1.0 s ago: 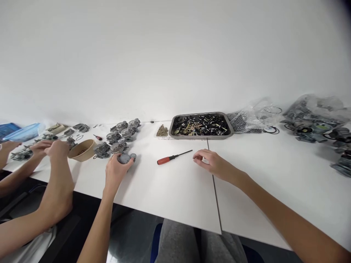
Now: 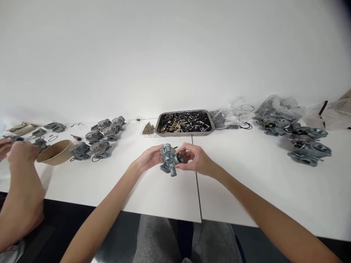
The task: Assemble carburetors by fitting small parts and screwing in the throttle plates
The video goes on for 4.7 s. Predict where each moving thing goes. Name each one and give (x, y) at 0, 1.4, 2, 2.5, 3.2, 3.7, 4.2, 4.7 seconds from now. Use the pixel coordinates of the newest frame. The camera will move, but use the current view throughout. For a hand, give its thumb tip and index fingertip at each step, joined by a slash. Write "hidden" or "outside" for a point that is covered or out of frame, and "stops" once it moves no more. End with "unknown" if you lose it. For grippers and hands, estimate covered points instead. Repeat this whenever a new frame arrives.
grey metal carburetor body: (170, 159) (177, 166) stops
red-handled screwdriver: hidden (158, 150) (163, 143) (163, 142) (165, 145) (167, 152) stops
left hand: (164, 143)/(170, 149) (156, 153)/(152, 153) (162, 145)/(160, 145) (164, 143)/(161, 141) (163, 144)/(164, 146) (160, 138)/(163, 139) (162, 141)/(162, 138) (160, 138)/(164, 134)
right hand: (176, 168)/(176, 156) (185, 145)/(185, 151) (186, 145)/(185, 151) (186, 140)/(187, 142) (177, 120)/(173, 120) (176, 120)/(175, 121) (163, 139)/(161, 138) (195, 118)/(195, 116)

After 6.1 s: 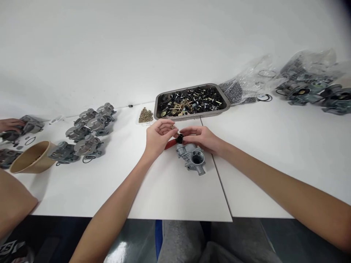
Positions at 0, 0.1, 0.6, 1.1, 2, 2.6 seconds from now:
brass throttle shaft with black lever: (180, 138) (180, 138) (184, 133) (177, 127) (170, 154) (174, 157)
left hand: (180, 130)/(173, 125) (182, 131)/(174, 125) (183, 137)/(186, 127) (177, 129)/(174, 124) (169, 153)/(165, 158) (175, 155)/(169, 164)
right hand: (183, 139)/(180, 133) (182, 140)/(180, 132) (186, 132)/(183, 126) (182, 133)/(174, 144) (188, 129)/(179, 144) (190, 126)/(179, 142)

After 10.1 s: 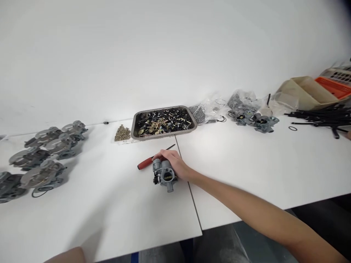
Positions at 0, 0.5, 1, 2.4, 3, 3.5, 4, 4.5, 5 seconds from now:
red-handled screwdriver: (152, 159) (152, 159) (152, 159) (125, 148) (79, 143) (87, 143) (84, 142) (89, 142) (89, 142)
round brass throttle plate: hidden hidden hidden hidden (167, 150) (167, 151) (169, 160) (168, 174) (168, 176)
right hand: (161, 150)/(153, 162) (161, 149)/(153, 161) (160, 149)/(154, 161) (135, 125)/(136, 124) (163, 152)/(168, 148) (163, 152)/(168, 149) (167, 159)/(167, 156) (164, 174)/(163, 169) (161, 172)/(160, 164)

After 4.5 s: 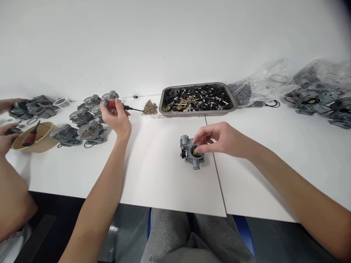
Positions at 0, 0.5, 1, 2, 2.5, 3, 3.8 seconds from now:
red-handled screwdriver: (124, 107) (125, 107) (122, 100) (132, 104) (147, 101) (173, 117) (175, 118)
small brass screw: hidden hidden hidden hidden (173, 107) (197, 128) (199, 131)
left hand: (116, 99)/(116, 105) (117, 99)/(117, 104) (111, 94)/(111, 100) (126, 100)/(124, 103) (129, 93)/(132, 100) (161, 105)/(161, 112) (163, 106)/(162, 112)
right hand: (195, 150)/(194, 146) (191, 148)/(189, 140) (191, 133)/(190, 137) (192, 132)/(190, 138) (195, 128)/(194, 126) (191, 134)/(193, 129) (193, 132)/(195, 133)

